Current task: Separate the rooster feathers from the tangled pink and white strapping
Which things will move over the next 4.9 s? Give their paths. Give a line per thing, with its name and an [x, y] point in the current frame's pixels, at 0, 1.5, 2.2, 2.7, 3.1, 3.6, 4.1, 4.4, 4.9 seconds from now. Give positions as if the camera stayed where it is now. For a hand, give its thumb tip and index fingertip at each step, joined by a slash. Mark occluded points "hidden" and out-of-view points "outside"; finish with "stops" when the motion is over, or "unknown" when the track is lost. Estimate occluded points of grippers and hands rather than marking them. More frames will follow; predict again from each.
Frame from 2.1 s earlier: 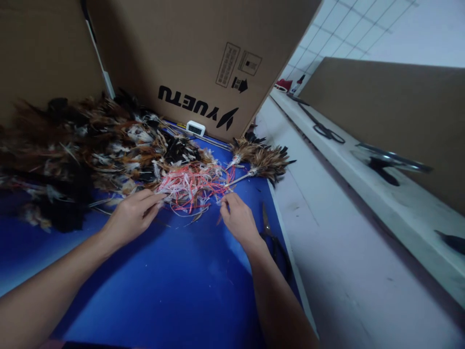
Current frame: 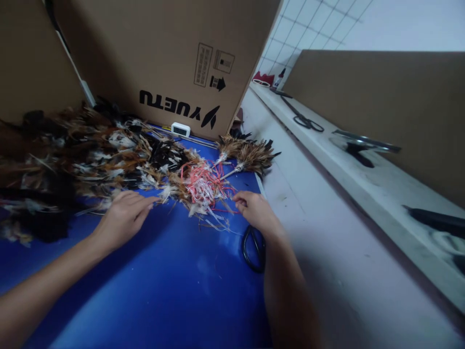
short translucent strapping piece: hidden hidden [180, 224] [174, 222] [168, 228] [167, 243] stops
thin curved brown feather: hidden hidden hidden hidden hidden hidden [176, 225] [174, 229] [165, 233]
left hand: [150, 207]/[159, 202] [159, 220]/[170, 216] [174, 235]/[175, 222] [169, 230]/[175, 222] [170, 221]/[177, 221] [161, 220]/[163, 224] [164, 229]/[169, 229] [165, 232]/[172, 229] [167, 234]/[170, 236]
right hand: [241, 203]/[232, 202] [239, 206]/[240, 211] [197, 220]/[190, 223] [187, 219]/[179, 221] [203, 208]/[197, 208] [206, 211]/[198, 211] [190, 221]/[182, 222] [186, 224]/[176, 227] [178, 234]/[169, 240]

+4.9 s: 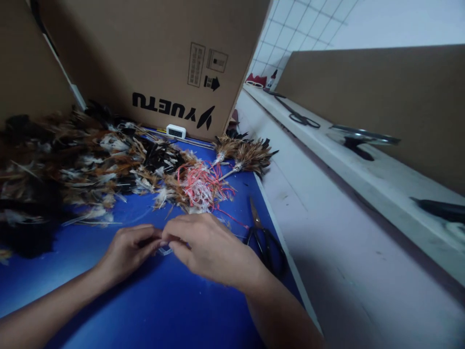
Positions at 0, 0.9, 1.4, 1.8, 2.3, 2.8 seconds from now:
thin curved brown feather: [161, 240] [151, 209] [151, 209] [151, 209] [151, 209] [154, 211]
left hand: [164, 240]/[167, 242] [156, 223]/[155, 224] [156, 223]/[154, 223] [156, 224]/[154, 223] [155, 224]/[154, 224] [157, 223]/[157, 226]
right hand: [175, 241]/[164, 248] [234, 199]/[226, 200] [224, 198]/[221, 199] [232, 199]/[229, 200] [221, 196]/[211, 193] [189, 237]/[181, 238]

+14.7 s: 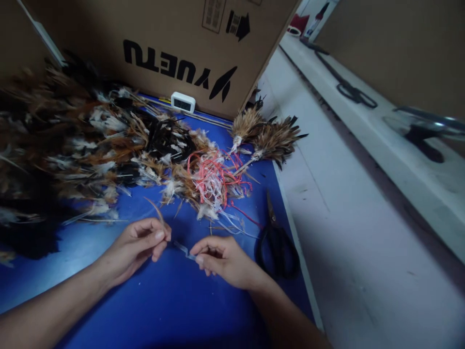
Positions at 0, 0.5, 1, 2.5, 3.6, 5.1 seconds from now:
short translucent strapping piece: [184, 250] [226, 229] hidden [229, 240] [229, 240] hidden
thin curved brown feather: [159, 214] [154, 210] [156, 203] [150, 210] hidden hidden
fluffy brown feather tuft: [189, 190] [189, 190] [187, 190] [187, 199] [189, 198] [185, 202]
pale grey-white feather: [206, 211] [206, 211] hidden [198, 243] [201, 250] [201, 250]
left hand: [166, 232]/[164, 240] [163, 225]/[163, 229] [162, 225]/[164, 220] [158, 221]/[158, 224] [173, 205]/[170, 205] [186, 220]/[177, 219]
right hand: [197, 259]/[193, 255] [237, 234]/[230, 234] [195, 203]/[194, 203] [199, 201]/[196, 200] [200, 202]/[201, 188] [190, 209]/[192, 194]

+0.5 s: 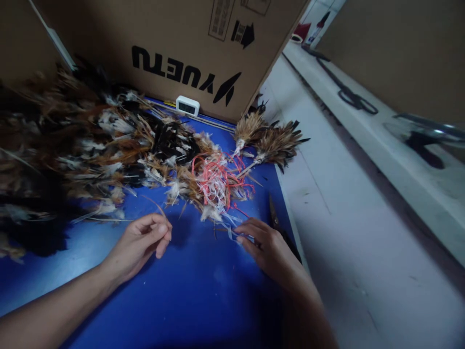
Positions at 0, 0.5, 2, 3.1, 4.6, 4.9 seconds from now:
short translucent strapping piece: [230, 231] hidden [234, 241] [234, 241] hidden hidden
fluffy brown feather tuft: [193, 192] [192, 192] [193, 200] [195, 199] [192, 203] [193, 204]
pale grey-white feather: [209, 213] hidden [204, 243] [207, 250] stops
left hand: [169, 225]/[169, 229] [169, 226]/[170, 221] [165, 221]/[165, 224] [180, 206]/[176, 206] [192, 221]/[183, 219] [190, 219]/[183, 217]
right hand: [241, 236]/[234, 235] [200, 204]/[198, 204] [205, 203]/[202, 201] [206, 203]/[206, 189] [196, 210]/[198, 195] [197, 210]/[199, 194]

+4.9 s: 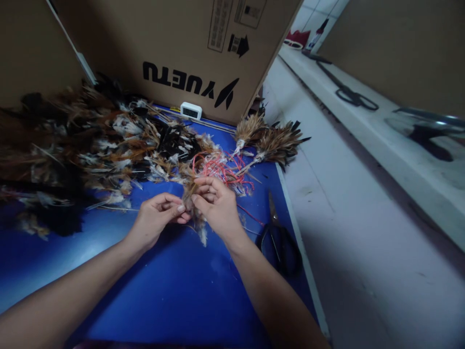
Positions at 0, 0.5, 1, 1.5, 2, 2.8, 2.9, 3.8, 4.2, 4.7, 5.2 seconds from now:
pale grey-white feather: [202, 234] [202, 234] [202, 234] [202, 234] [202, 234] [202, 234] [202, 234] [202, 227] [207, 218] [205, 205] [196, 218]
left hand: [188, 206]/[182, 206] [185, 204]/[179, 202] [185, 205]/[181, 205] [186, 206]/[181, 207] [186, 205]/[181, 208] [187, 209]/[183, 205] [188, 210]/[186, 206] [185, 203]/[180, 204] [184, 203]/[180, 205] [191, 213]/[188, 217] [194, 218]/[190, 220]
right hand: [193, 197]/[196, 184] [184, 201]/[187, 202] [186, 195]/[191, 199] [185, 199]/[189, 202] [183, 203]/[187, 206] [183, 200]/[195, 213] [182, 201]/[192, 212] [208, 221]/[206, 219] [215, 212]/[216, 216] [208, 216]/[211, 208] [191, 229]/[197, 220]

